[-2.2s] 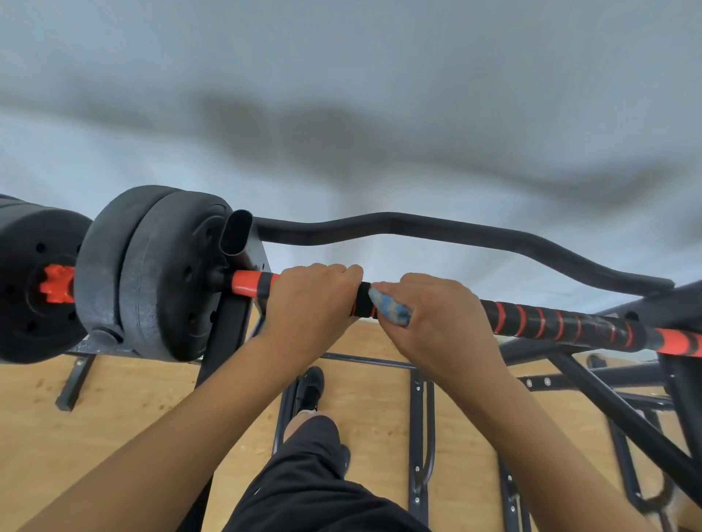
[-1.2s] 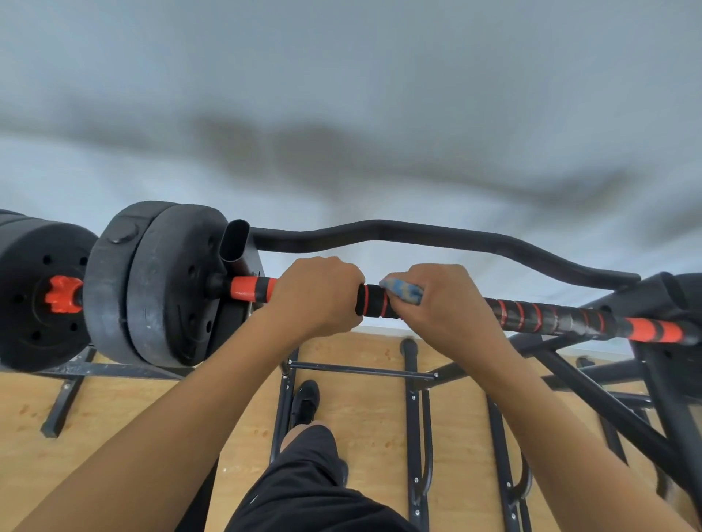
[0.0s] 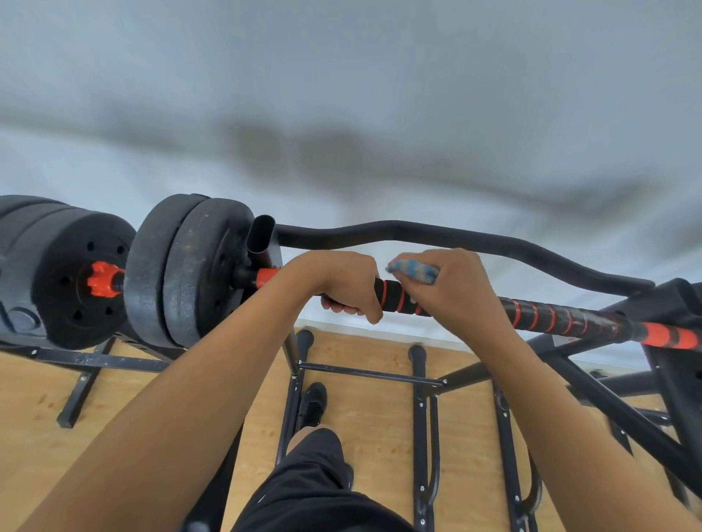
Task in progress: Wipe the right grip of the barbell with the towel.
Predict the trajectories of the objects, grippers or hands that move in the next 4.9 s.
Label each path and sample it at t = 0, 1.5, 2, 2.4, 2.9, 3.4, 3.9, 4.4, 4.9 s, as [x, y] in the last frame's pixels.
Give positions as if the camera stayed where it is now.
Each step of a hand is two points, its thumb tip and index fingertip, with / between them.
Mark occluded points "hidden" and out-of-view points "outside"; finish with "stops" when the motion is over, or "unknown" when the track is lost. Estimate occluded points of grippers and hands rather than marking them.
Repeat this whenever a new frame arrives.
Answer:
small blue-grey towel: [414, 271] [411, 289] [419, 274] [418, 299] [419, 293] [415, 339] [417, 302] [397, 301] [398, 313]
barbell with black and red grip and grey plates: [452, 305] [453, 306] [454, 307] [462, 308] stops
left hand: [374, 314]/[364, 308] [372, 312]/[361, 309] [396, 322]/[371, 286] [380, 316]/[369, 297] [388, 308]/[372, 288] [383, 318]/[367, 310] [402, 325]/[360, 300] [367, 322]/[366, 301] [365, 318]/[364, 305]
right hand: [393, 266]/[399, 281] [400, 283]/[420, 310] [411, 274]/[413, 294] [409, 296]/[415, 305] [411, 288]/[414, 303] [405, 335]/[398, 321] [408, 299]/[413, 310] [387, 295]/[382, 291] [388, 309]/[384, 299]

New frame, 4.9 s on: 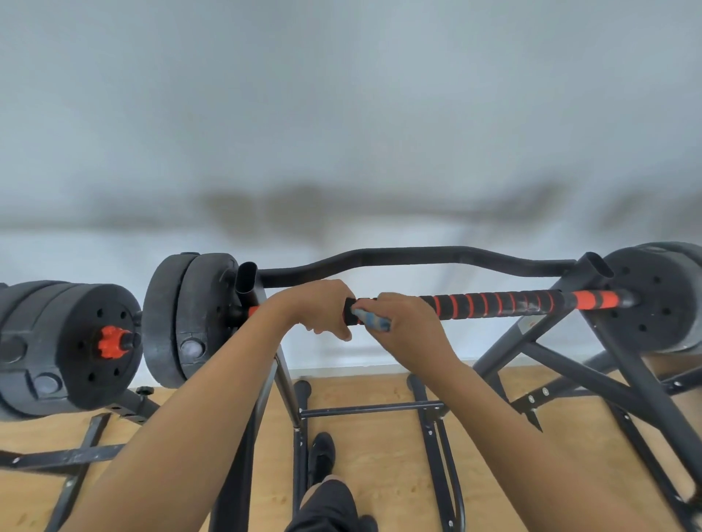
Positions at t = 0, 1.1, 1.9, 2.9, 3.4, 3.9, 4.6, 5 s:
small blue-grey towel: [372, 319] [412, 286] [392, 301] [403, 335] [383, 316] [375, 294] [363, 309] [405, 274]
left hand: [348, 333]/[345, 322] [345, 334]/[353, 312] [345, 326]/[345, 321] [347, 312]/[335, 314] [347, 308]/[336, 314] [346, 308]/[335, 313] [345, 306]/[338, 312] [347, 312]/[338, 310]
right hand: [363, 317]/[358, 310] [400, 284]/[392, 281] [392, 304]/[396, 314] [396, 327]/[390, 328] [378, 315]/[370, 308] [373, 294]/[366, 300] [361, 305]/[362, 313] [404, 274]/[388, 275]

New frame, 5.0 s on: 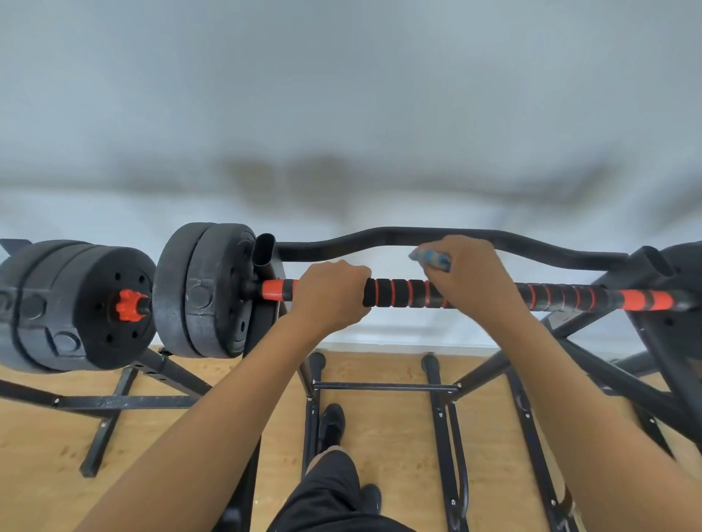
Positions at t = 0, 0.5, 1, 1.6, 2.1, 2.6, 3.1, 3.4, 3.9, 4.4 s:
small blue-grey towel: [431, 258] [420, 304] [414, 296] [416, 280] [430, 293] [423, 338] [420, 349] [429, 294] [402, 270] [409, 253]
left hand: [366, 293]/[356, 290] [369, 318]/[355, 307] [368, 317]/[356, 309] [387, 306]/[374, 284] [388, 302]/[369, 286] [389, 301]/[367, 286] [390, 302]/[368, 288] [391, 302]/[369, 285] [389, 304]/[375, 291] [395, 296]/[372, 281]
right hand: [430, 258]/[412, 258] [416, 302]/[409, 291] [412, 294]/[405, 288] [419, 278]/[418, 289] [428, 295]/[417, 281] [411, 334]/[401, 327] [410, 341]/[399, 343] [422, 292]/[412, 286] [398, 272]/[412, 284] [413, 254]/[417, 269]

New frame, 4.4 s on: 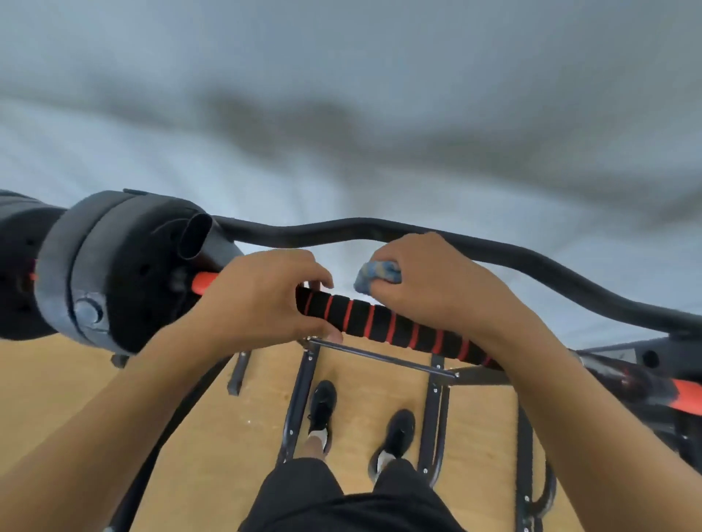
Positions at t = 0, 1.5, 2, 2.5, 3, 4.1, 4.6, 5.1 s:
small blue-grey towel: [377, 274] [381, 344] [393, 319] [391, 341] [393, 375] [382, 320] [405, 334] [409, 354]
barbell with black and red grip and grey plates: [411, 333] [441, 337] [436, 338] [431, 337] [428, 336] stops
left hand: [346, 328]/[329, 296] [347, 321]/[332, 313] [340, 336]/[333, 325] [357, 322]/[346, 305] [347, 337]/[346, 324] [342, 327]/[338, 321] [343, 331]/[340, 322] [346, 339]/[343, 324]
right hand: [381, 279]/[384, 297] [386, 349]/[385, 319] [392, 320]/[395, 335] [389, 336]/[399, 348] [386, 371]/[383, 345] [382, 316]/[385, 329] [400, 337]/[395, 309] [405, 352]/[400, 344]

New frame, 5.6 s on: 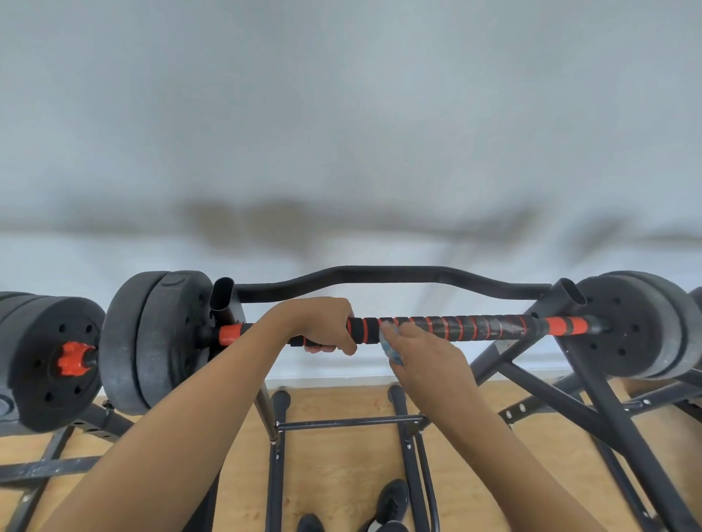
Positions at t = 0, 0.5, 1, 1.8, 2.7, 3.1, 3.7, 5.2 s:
small blue-grey towel: [389, 348] [388, 316] [411, 313] [404, 299] [421, 325] [399, 353] [389, 335] [397, 326]
left hand: [352, 348]/[348, 338] [356, 327]/[343, 322] [358, 328]/[345, 323] [365, 339]/[343, 321] [365, 355]/[342, 343] [369, 351]/[343, 343] [361, 348]/[342, 335] [374, 348]/[359, 338]
right hand: [391, 344]/[380, 320] [387, 317]/[381, 322] [404, 312]/[394, 312] [403, 303]/[400, 274] [410, 319]/[406, 313] [395, 351]/[388, 323] [390, 333]/[384, 331] [397, 323]/[392, 319]

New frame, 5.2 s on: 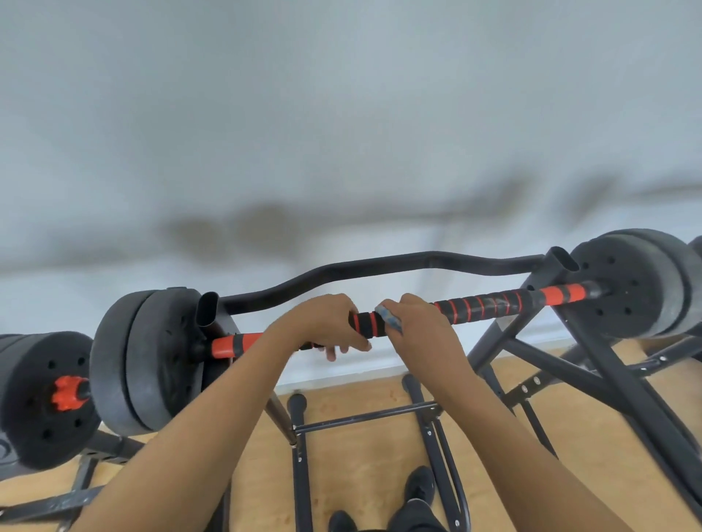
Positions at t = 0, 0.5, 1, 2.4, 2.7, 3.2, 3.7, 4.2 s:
small blue-grey towel: [388, 318] [393, 336] [383, 327] [388, 334] [411, 329] [397, 328] [401, 332] [402, 318]
left hand: [369, 342]/[353, 334] [367, 341]/[354, 335] [368, 344]/[354, 342] [363, 349]/[354, 334] [363, 350]/[355, 339] [375, 346]/[359, 339] [371, 327]/[358, 312] [373, 347]/[359, 339]
right hand: [388, 315]/[383, 311] [393, 343]/[382, 309] [382, 325]/[376, 313] [386, 341]/[378, 311] [405, 325]/[393, 317] [399, 333]/[393, 301] [405, 334]/[398, 297] [400, 316]/[393, 307]

